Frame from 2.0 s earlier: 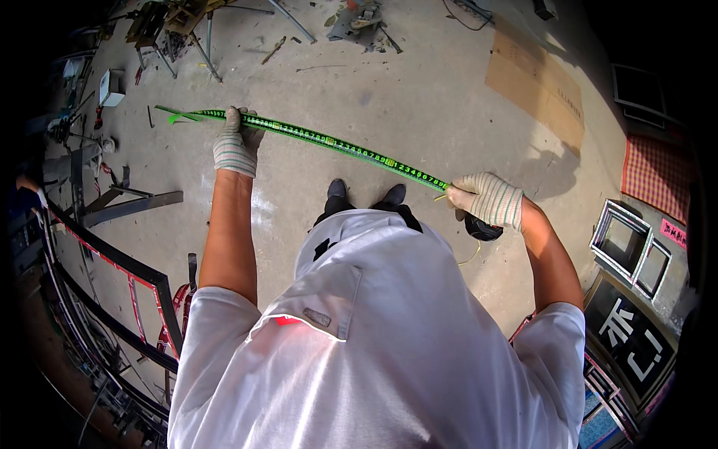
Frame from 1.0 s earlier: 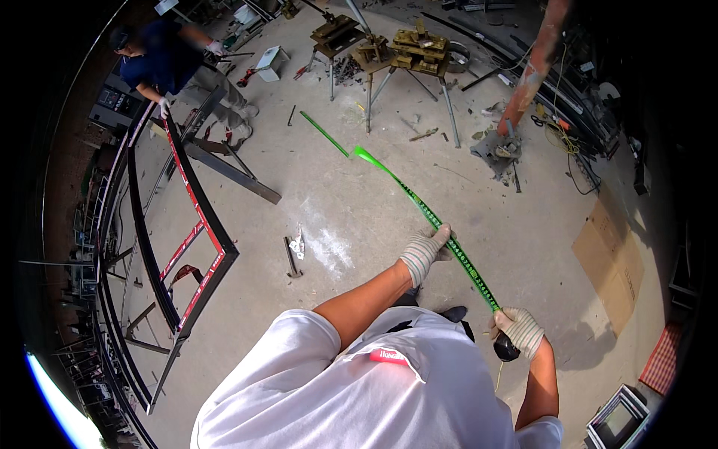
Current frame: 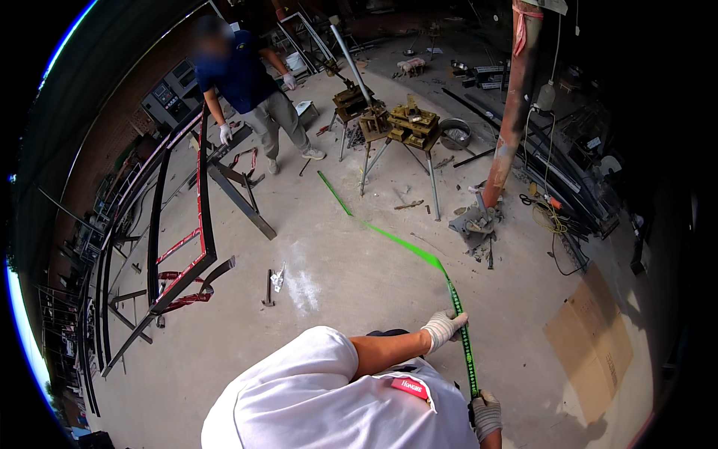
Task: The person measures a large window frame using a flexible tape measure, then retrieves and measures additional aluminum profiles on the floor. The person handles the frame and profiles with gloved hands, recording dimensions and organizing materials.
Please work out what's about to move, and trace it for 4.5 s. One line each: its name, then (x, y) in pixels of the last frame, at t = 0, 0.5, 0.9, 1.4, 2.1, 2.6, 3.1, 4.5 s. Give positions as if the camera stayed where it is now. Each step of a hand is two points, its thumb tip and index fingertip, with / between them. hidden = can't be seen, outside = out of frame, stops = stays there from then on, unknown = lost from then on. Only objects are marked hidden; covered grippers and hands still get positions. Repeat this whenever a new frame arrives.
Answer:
green tape measure with black case: (458, 309) (530, 309) (590, 293) (638, 292) (662, 264) (663, 238) (662, 222) (630, 203)
left hand: (467, 315)/(464, 324) (537, 325)/(532, 333) (597, 303)/(588, 318) (630, 293)/(627, 291) (644, 264)/(642, 264) (642, 246)/(642, 247) (649, 236)/(647, 238) (627, 207)/(624, 205)
right hand: (475, 397)/(473, 392) (543, 356)/(540, 358) (609, 326)/(606, 330) (652, 302)/(649, 302) (680, 269)/(678, 270) (683, 237)/(682, 238) (676, 212)/(676, 212) (658, 184)/(658, 184)

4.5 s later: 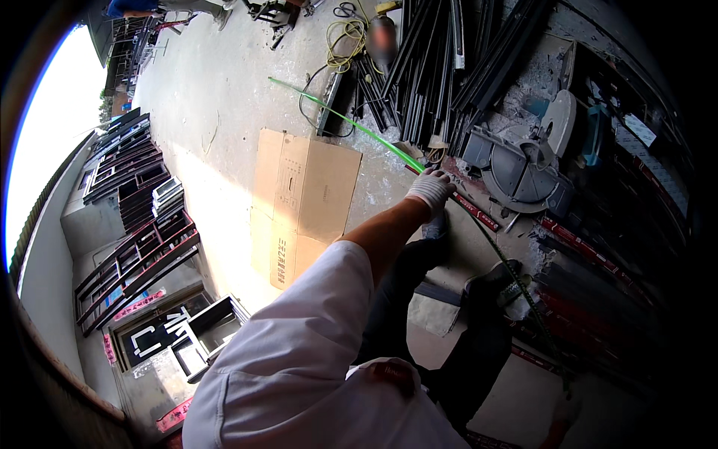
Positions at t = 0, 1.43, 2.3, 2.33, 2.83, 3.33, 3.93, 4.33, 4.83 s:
green tape measure with black case: (477, 224) (441, 197) (457, 213) (459, 213) (466, 216) (468, 221) (466, 225) (471, 228) (471, 228)
long red-wrapped aluminum profile: (595, 256) (595, 256) (595, 256) (595, 256) (595, 256) (595, 256) (595, 256) (595, 256) (620, 283)
left hand: (438, 197)/(448, 192) (393, 163)/(395, 159) (403, 184)/(402, 183) (407, 184)/(406, 183) (422, 193)/(420, 190) (427, 189)/(427, 185) (437, 198)/(437, 194) (449, 227)/(451, 221) (452, 220)/(453, 214)
right hand: (570, 389)/(571, 390) (553, 265)/(555, 263) (502, 243)/(501, 242) (501, 242)/(500, 241) (498, 236)/(498, 236) (492, 238)/(494, 237) (494, 238)/(499, 235) (547, 231)/(546, 234) (570, 214)/(567, 222)

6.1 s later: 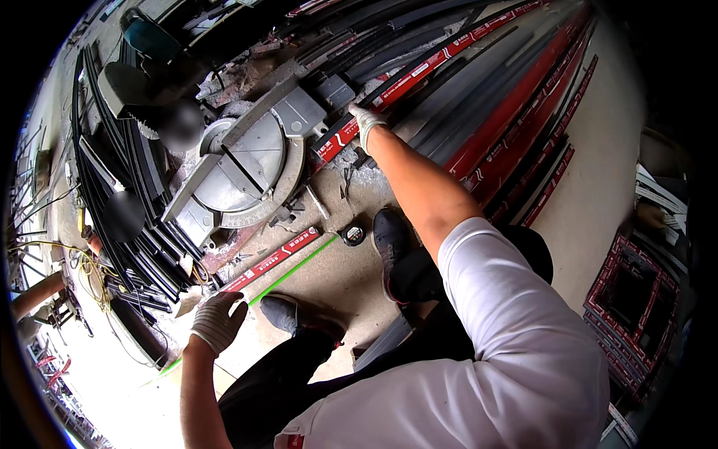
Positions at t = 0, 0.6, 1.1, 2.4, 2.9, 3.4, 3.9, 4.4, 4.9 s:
black aluminum profile with red printed film: (555, 132) (555, 132) (555, 132) (555, 132) (555, 132) (532, 193) (556, 149) (540, 100) (517, 86)
left hand: (242, 308)/(240, 298) (243, 306)/(241, 298) (240, 306)/(237, 298) (248, 304)/(247, 306) (264, 309)/(261, 304) (270, 312)/(265, 305) (323, 295)/(322, 279) (439, 318)/(427, 269) (456, 222)/(445, 205)
right hand: (348, 108)/(361, 119) (342, 108)/(357, 123) (346, 124)/(347, 125) (457, 242)/(471, 250) (448, 242)/(461, 249) (456, 250)/(473, 255) (548, 202)/(529, 189) (557, 185)/(525, 171) (489, 153)/(445, 160)

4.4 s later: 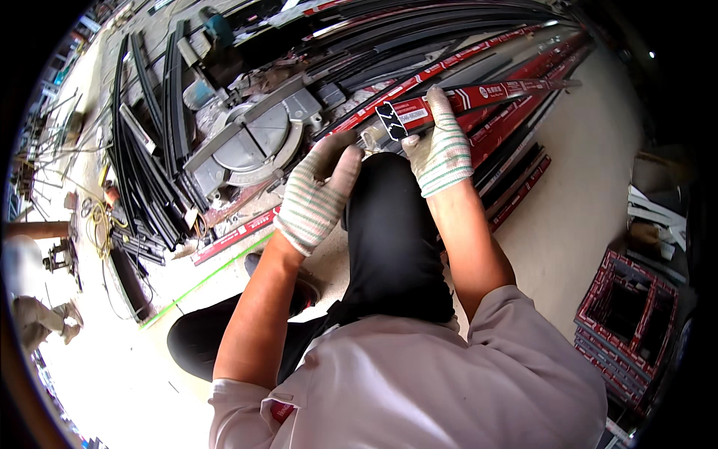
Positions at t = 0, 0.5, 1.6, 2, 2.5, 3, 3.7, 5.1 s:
black aluminum profile with red printed film: (488, 92) (460, 79) (446, 100) (446, 101) (447, 102) (447, 102) (441, 100) (285, 137)
left hand: (355, 152)/(354, 137) (362, 98)/(362, 101) (321, 133)/(337, 132) (319, 133)/(340, 134) (321, 135)/(342, 138) (323, 134)/(341, 135) (328, 140)/(333, 151) (100, 299)/(108, 301)
right hand: (437, 87)/(426, 94) (388, 76)/(374, 94) (378, 131)/(370, 100) (377, 134)/(366, 103) (379, 136)/(369, 105) (381, 135)/(369, 104) (382, 125)/(387, 95) (450, 39)/(438, 40)

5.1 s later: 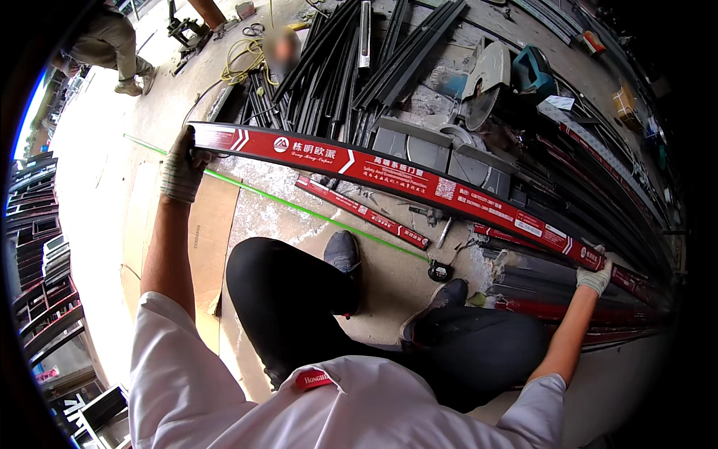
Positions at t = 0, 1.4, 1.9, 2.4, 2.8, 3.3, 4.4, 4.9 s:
black aluminum profile with red printed film: (471, 200) (418, 172) (517, 268) (480, 265) (393, 250) (298, 218) (274, 224) (276, 222)
left hand: (189, 128)/(195, 139) (176, 137)/(189, 118) (208, 152)/(227, 142) (224, 185)/(239, 180) (241, 200)/(245, 198) (255, 189)/(265, 183) (278, 195)/(277, 192) (277, 194)/(277, 191)
right hand: (609, 254)/(604, 247) (597, 251)/(589, 240) (569, 279)/(562, 273) (556, 274)/(541, 273) (537, 213)/(534, 216) (238, 181)/(223, 180) (230, 208)/(227, 196) (238, 206)/(229, 183)

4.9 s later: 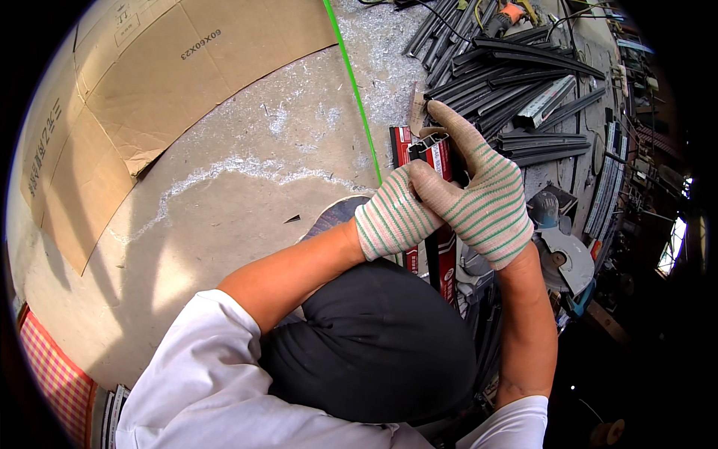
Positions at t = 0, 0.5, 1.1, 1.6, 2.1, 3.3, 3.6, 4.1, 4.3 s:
black aluminum profile with red printed film: (444, 264) (442, 263) (443, 267) (444, 272) (444, 269) (442, 319) (441, 320) (436, 293) (433, 283)
left hand: (452, 202)/(450, 192) (446, 201)/(448, 193) (448, 200)/(452, 189) (448, 193)/(450, 176) (447, 192)/(449, 179) (442, 135)/(445, 135) (444, 127)/(445, 118) (431, 95)/(424, 83) (418, 100)/(408, 94)
right hand: (425, 171)/(441, 113) (419, 169)/(436, 113) (420, 166)/(434, 117) (414, 165)/(422, 132) (412, 161)/(420, 132) (444, 351)/(436, 336) (445, 348)/(440, 337) (439, 341)/(438, 325) (442, 336)/(437, 322)

